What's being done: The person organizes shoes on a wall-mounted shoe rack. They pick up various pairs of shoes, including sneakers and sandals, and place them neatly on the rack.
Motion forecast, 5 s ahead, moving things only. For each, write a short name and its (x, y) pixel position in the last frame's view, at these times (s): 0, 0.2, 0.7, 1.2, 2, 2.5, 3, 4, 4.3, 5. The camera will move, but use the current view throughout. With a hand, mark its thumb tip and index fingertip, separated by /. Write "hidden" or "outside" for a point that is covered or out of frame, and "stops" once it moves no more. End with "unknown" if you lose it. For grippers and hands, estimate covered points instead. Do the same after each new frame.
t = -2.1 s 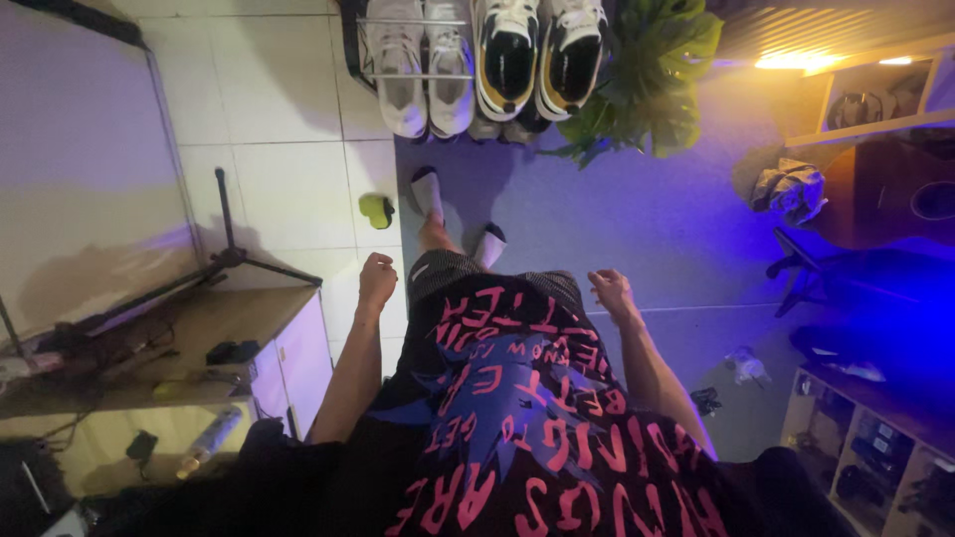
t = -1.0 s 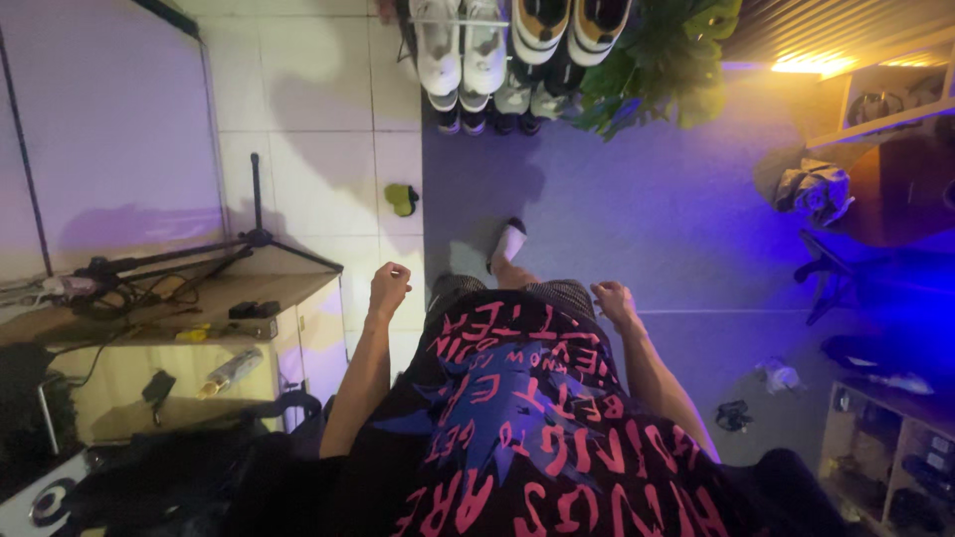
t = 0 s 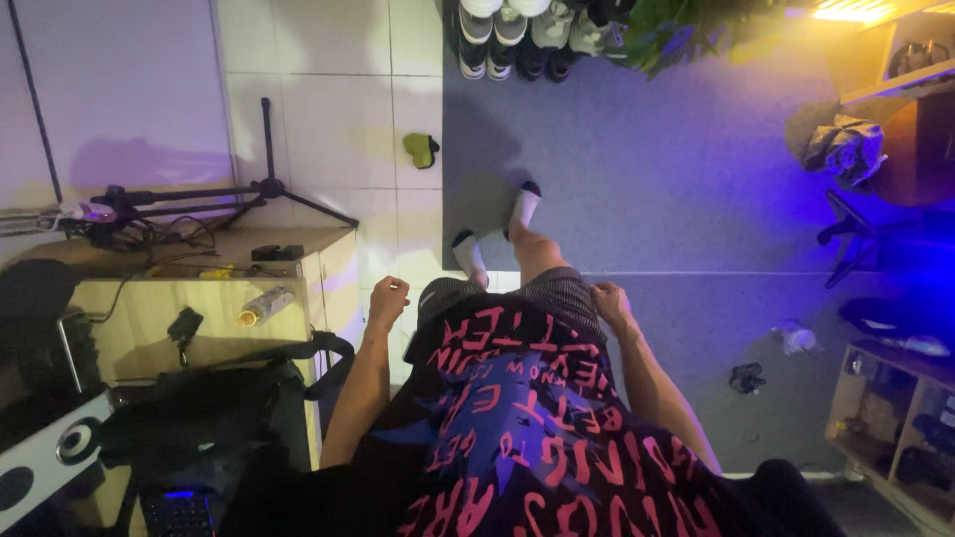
black leather dress shoe: hidden hidden hidden hidden hidden hidden (459, 80) (472, 108) (471, 100) (461, 14)
black leather dress shoe: hidden hidden hidden hidden hidden hidden (507, 81) (505, 111) (507, 111) (514, 40)
left hand: (407, 282)/(405, 286) (415, 258)/(414, 261) (431, 199)/(431, 202) (458, 139)/(456, 143) (465, 53)/(462, 42) (469, 63)/(469, 59) (468, 81)/(459, 77) (475, 143)/(467, 143) (476, 141)/(462, 143) (464, 76)/(449, 70)
right hand: (586, 281)/(589, 282) (586, 257)/(588, 259) (567, 196)/(573, 197) (520, 139)/(518, 146) (504, 64)/(500, 62) (503, 73)/(500, 71) (499, 89)/(502, 88) (502, 150)/(503, 147) (505, 157)/(505, 156) (498, 110)/(504, 104)

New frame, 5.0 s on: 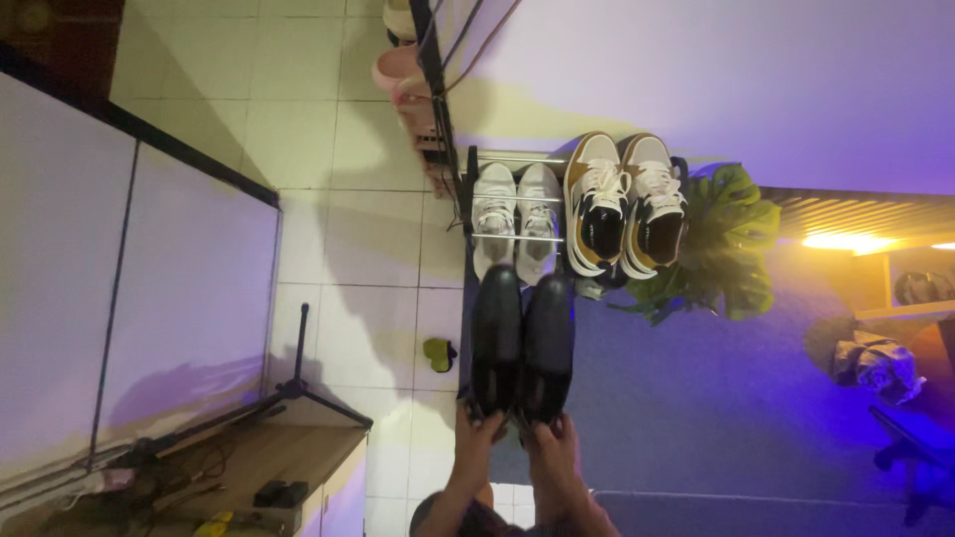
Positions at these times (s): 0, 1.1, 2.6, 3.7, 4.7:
black leather dress shoe: (495, 343) (504, 216) stops
black leather dress shoe: (548, 349) (557, 216) (546, 217) stops
left hand: (498, 414)/(482, 393) (506, 277)/(500, 269) (500, 270)/(485, 258) (501, 269)/(488, 255) (498, 261)/(482, 252)
right hand: (533, 426)/(539, 411) (548, 282)/(561, 272) (553, 281)/(551, 278) (543, 273)/(549, 272) (552, 272)/(558, 271)

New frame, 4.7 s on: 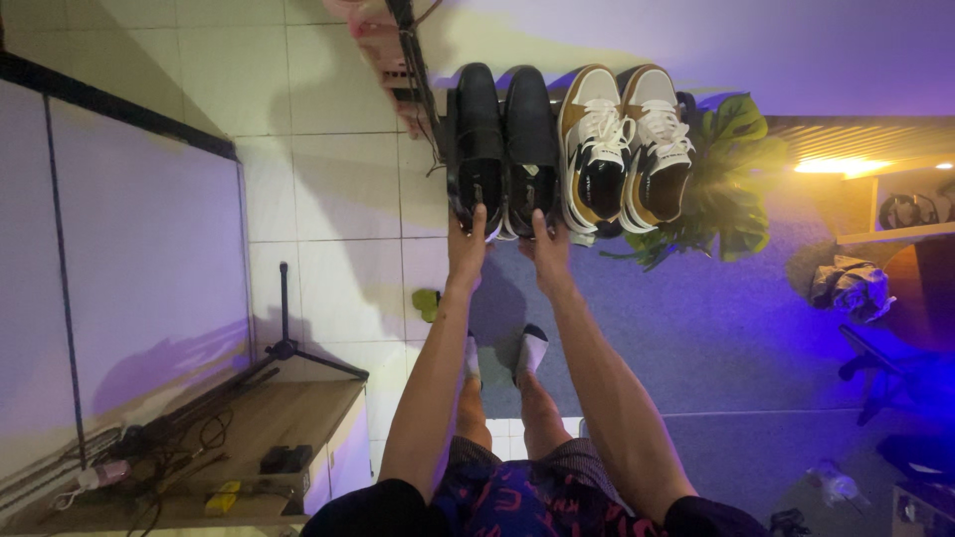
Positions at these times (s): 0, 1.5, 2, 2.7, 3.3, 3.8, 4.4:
black leather dress shoe: (477, 149) (471, 174) stops
black leather dress shoe: (530, 149) (521, 173) stops
left hand: (481, 207)/(463, 197) (400, 428)/(386, 440) (418, 475)/(410, 484) outside outside outside outside
right hand: (538, 214)/(544, 212) (594, 455)/(595, 441) (614, 491)/(616, 472) outside/(666, 534) outside outside outside

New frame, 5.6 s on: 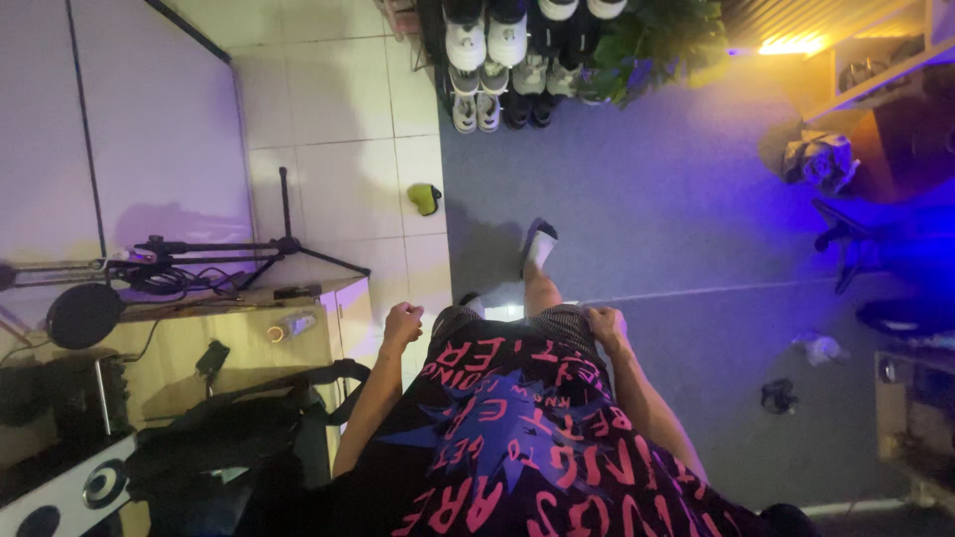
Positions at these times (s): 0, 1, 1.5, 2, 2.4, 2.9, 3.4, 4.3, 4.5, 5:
black leather dress shoe: (463, 9) (463, 9) (463, 9) (463, 9) outside outside outside outside outside outside
black leather dress shoe: (507, 9) (507, 9) (507, 9) (507, 9) outside outside outside outside outside outside
left hand: (424, 304)/(421, 312) (449, 192)/(447, 201) (436, 89)/(438, 96) (454, 8)/(438, 31) (458, 23)/(448, 34) (453, 21)/(441, 32) (452, 32)/(441, 37) (461, 19)/(455, 27) (463, 24)/(462, 32) (467, 25)/(468, 22)
right hand: (586, 306)/(589, 315) (600, 148)/(605, 162) (543, 72)/(542, 93) (508, 6)/(507, 28) (500, 18)/(501, 31) (503, 4)/(501, 15) outside/(504, 12) (520, 12)/(516, 24) (527, 17)/(522, 26) (539, 19)/(531, 25)

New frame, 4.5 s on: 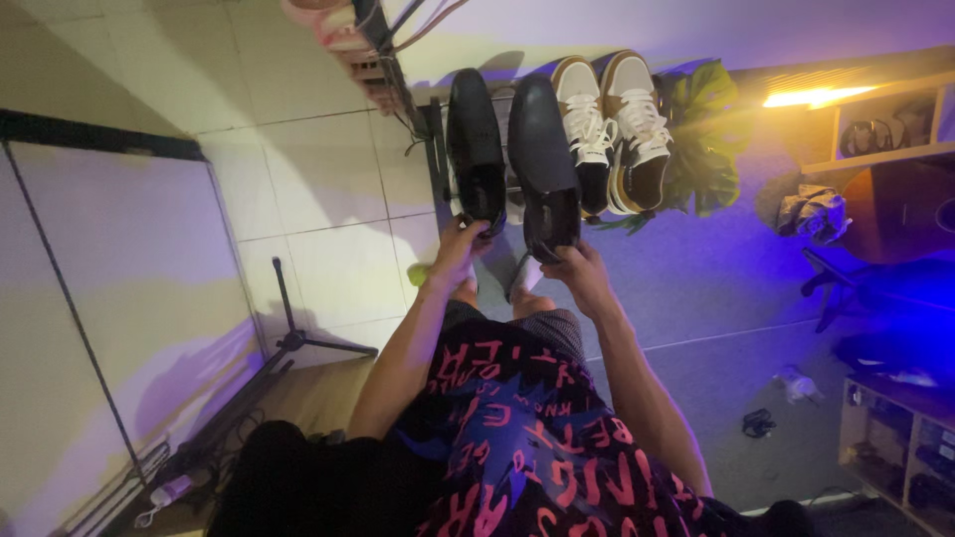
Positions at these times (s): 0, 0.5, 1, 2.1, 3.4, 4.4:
black leather dress shoe: (476, 152) (498, 174) (499, 227) (502, 334) (493, 366) (492, 302)
black leather dress shoe: (543, 167) (565, 182) (572, 213) (573, 319) (563, 353) (529, 294)
left hand: (483, 224)/(479, 215) (494, 260)/(491, 237) (504, 316)/(491, 286) (522, 410)/(500, 382) (497, 424)/(491, 407) (498, 344)/(492, 336)
right hand: (563, 248)/(554, 243) (581, 271)/(568, 260) (601, 302)/(585, 291) (616, 384)/(602, 373) (590, 405)/(584, 399) (547, 336)/(543, 333)

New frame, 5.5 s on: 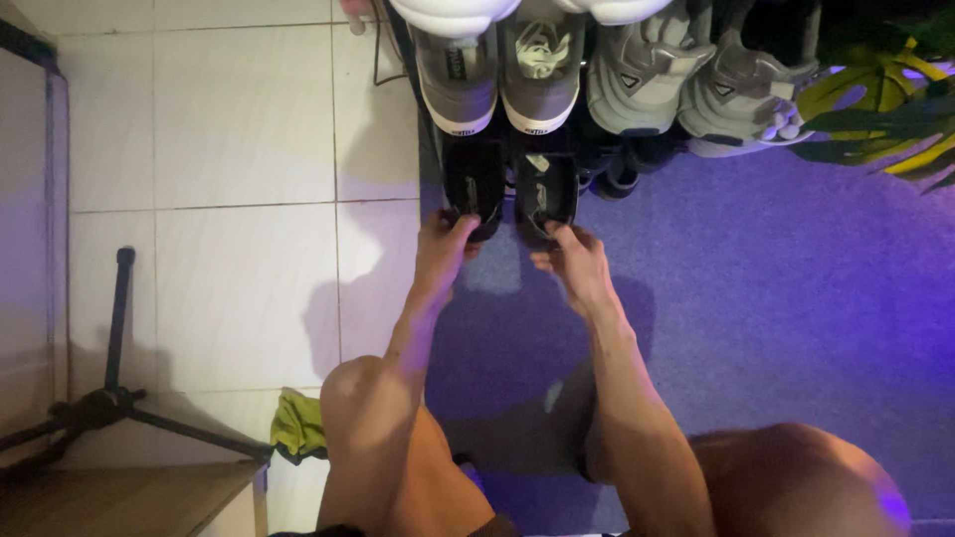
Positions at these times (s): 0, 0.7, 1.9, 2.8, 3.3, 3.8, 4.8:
black leather dress shoe: (473, 176) (473, 150) (472, 155) (481, 160) (489, 146) (496, 150) (498, 152)
black leather dress shoe: (545, 182) (533, 154) (547, 197) (555, 215) (554, 169) (553, 157) (558, 154)
left hand: (474, 218)/(468, 216) (474, 168)/(471, 171) (470, 160)/(471, 162) (468, 157)/(460, 152) (480, 163)/(464, 156) stops
right hand: (554, 223)/(545, 226) (537, 168)/(531, 171) (555, 243)/(548, 238) (563, 268)/(557, 259) (560, 195)/(554, 198) (564, 154)/(557, 158) (574, 135)/(565, 152)

